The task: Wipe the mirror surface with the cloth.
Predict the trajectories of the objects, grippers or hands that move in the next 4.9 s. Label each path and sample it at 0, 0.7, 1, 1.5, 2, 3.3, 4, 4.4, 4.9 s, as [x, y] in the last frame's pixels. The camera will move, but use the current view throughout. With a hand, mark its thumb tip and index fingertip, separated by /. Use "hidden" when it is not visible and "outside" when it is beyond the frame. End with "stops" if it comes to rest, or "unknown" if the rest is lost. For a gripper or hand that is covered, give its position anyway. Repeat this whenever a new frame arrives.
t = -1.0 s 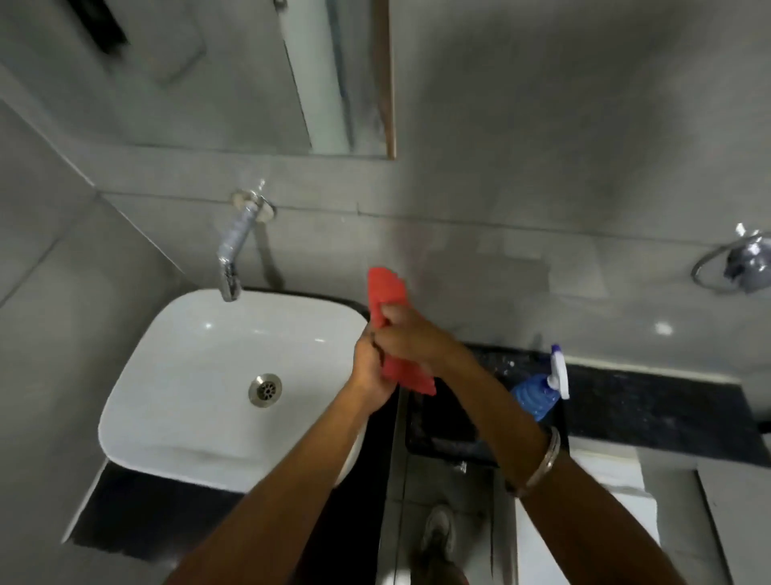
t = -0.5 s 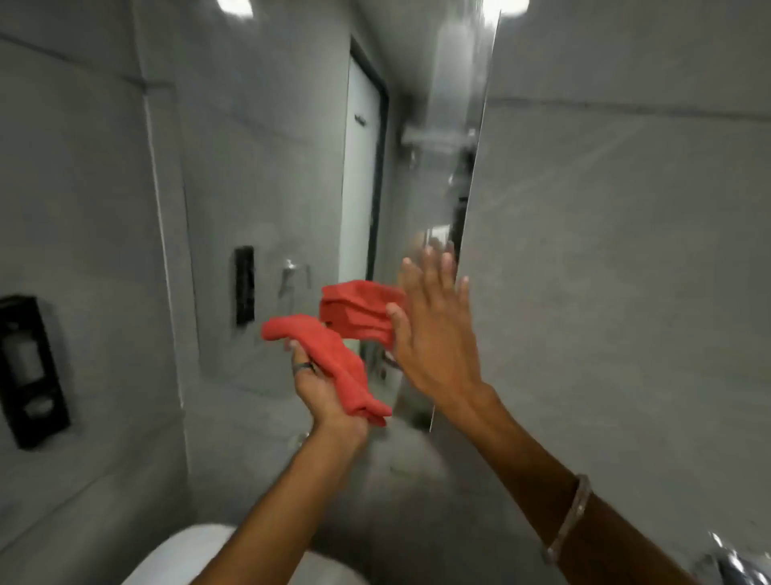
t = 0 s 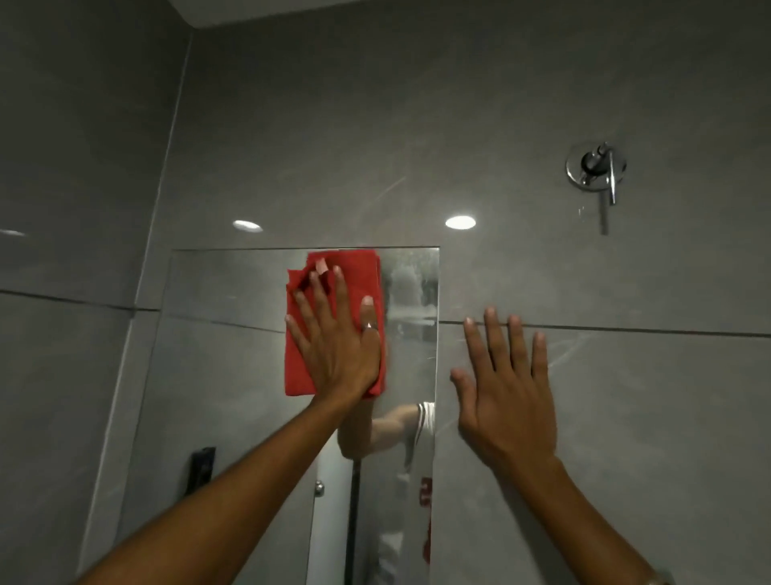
red cloth: [336, 321] [329, 371] [363, 281] [402, 422] outside [265, 295] [209, 463] [158, 560] outside
left hand: [362, 303]/[324, 273] [361, 365]/[351, 318] [402, 270]/[381, 229] [451, 424]/[427, 376] outside [285, 286]/[281, 247] [225, 451]/[211, 409] [174, 548]/[144, 518] [179, 581]/[171, 542]
right hand: [460, 367]/[479, 320] [469, 374]/[483, 327] [468, 374]/[482, 326] [473, 433]/[489, 383] [479, 541]/[494, 487] [441, 378]/[457, 328] [444, 411]/[458, 361] [449, 506]/[458, 453] [450, 507]/[457, 453]

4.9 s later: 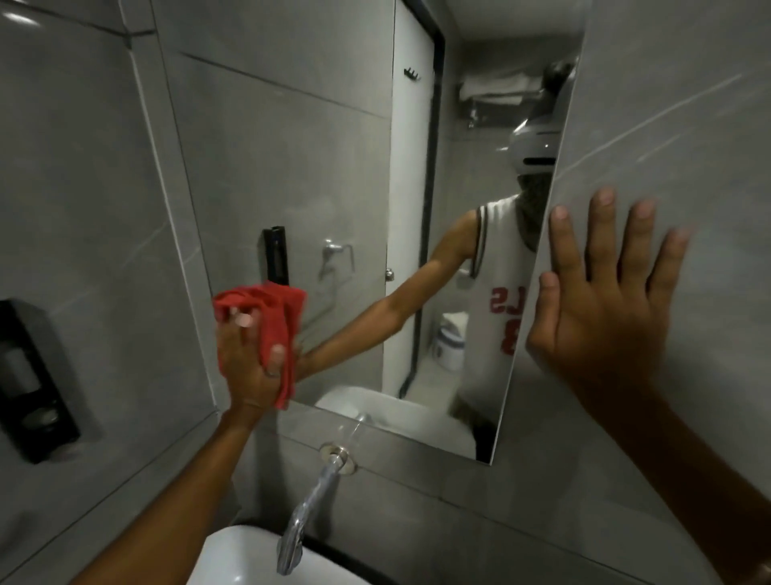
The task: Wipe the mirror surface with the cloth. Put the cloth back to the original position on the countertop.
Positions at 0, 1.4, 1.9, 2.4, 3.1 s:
red cloth: [263, 340] [524, 98] outside outside outside
left hand: [270, 324]/[257, 297] [568, 111]/[571, 20] outside outside outside
right hand: [555, 271]/[582, 204] [696, 277]/[692, 220] outside outside outside

